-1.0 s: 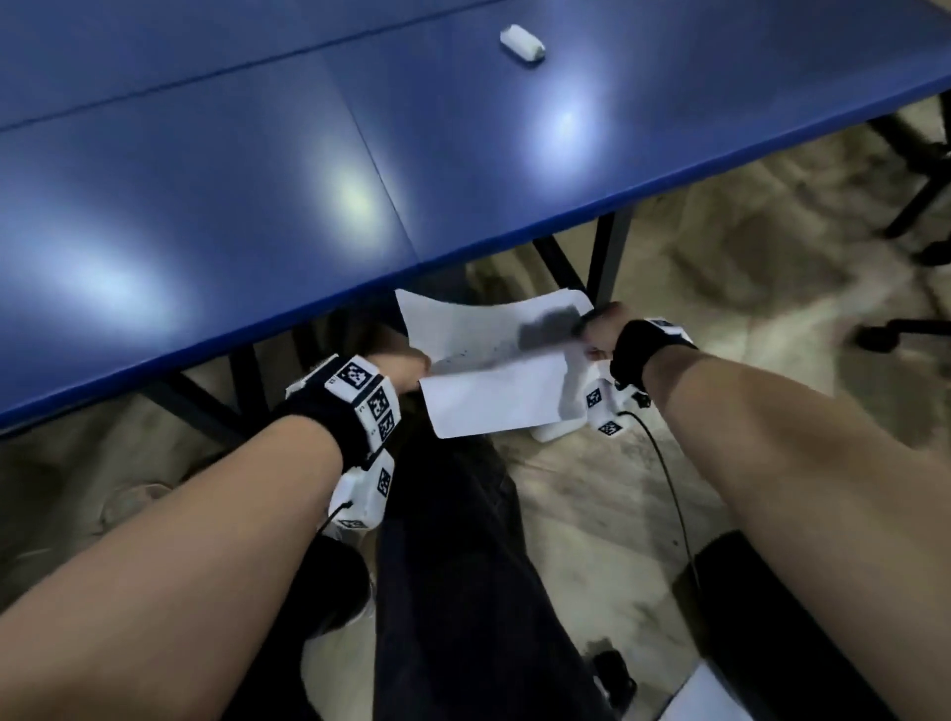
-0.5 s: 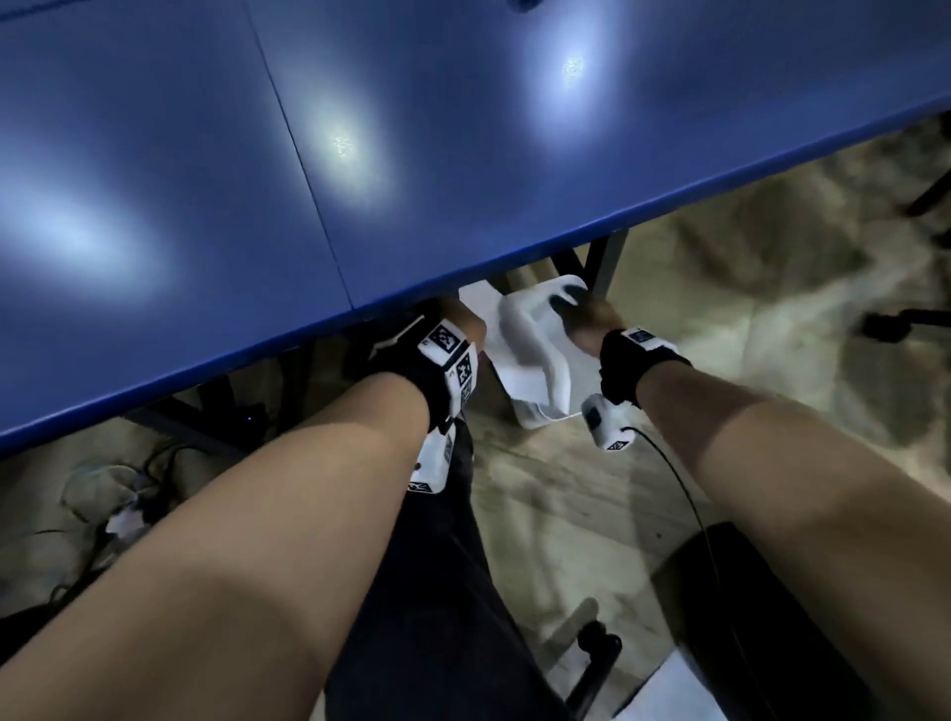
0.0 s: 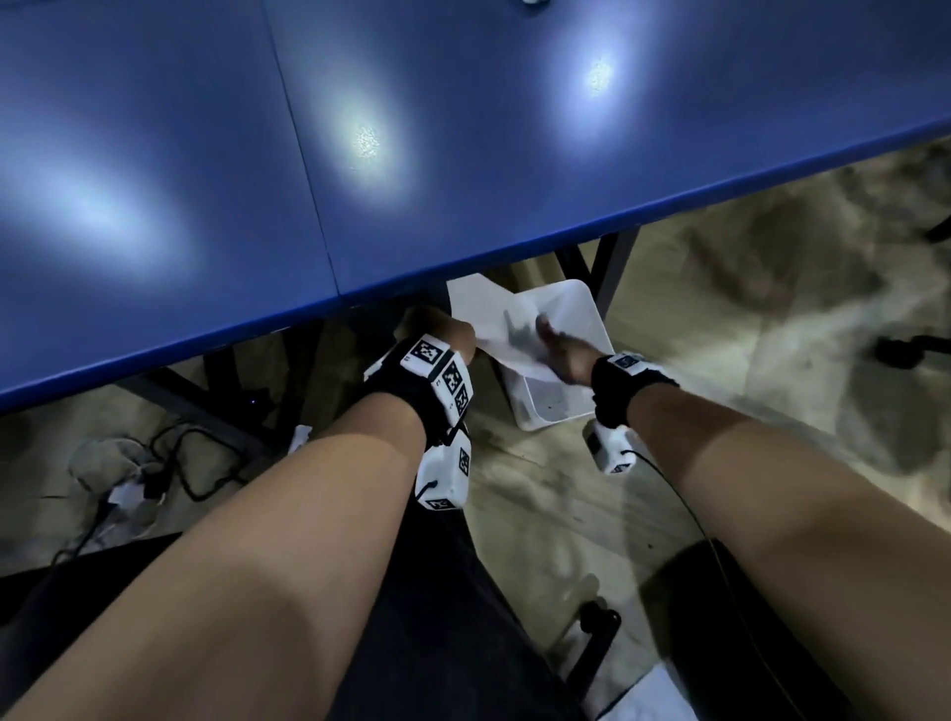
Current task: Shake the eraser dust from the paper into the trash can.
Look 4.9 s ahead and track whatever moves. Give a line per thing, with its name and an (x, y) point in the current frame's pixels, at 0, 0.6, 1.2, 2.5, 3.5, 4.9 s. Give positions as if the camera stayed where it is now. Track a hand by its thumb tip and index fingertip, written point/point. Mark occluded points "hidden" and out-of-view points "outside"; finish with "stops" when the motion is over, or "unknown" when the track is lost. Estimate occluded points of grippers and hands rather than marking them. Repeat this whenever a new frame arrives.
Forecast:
white sheet of paper: (502, 324) (506, 336) (513, 326) (523, 351) (516, 313) (63, 128)
left hand: (455, 342)/(444, 348) (462, 347)/(448, 349) (486, 332)/(476, 332) (495, 309)/(476, 316) (428, 296)/(424, 303) outside
right hand: (524, 311)/(525, 323) (532, 303)/(528, 295) (517, 288)/(494, 275) (562, 337)/(552, 358) (588, 304)/(589, 317) (279, 7)/(332, 32)

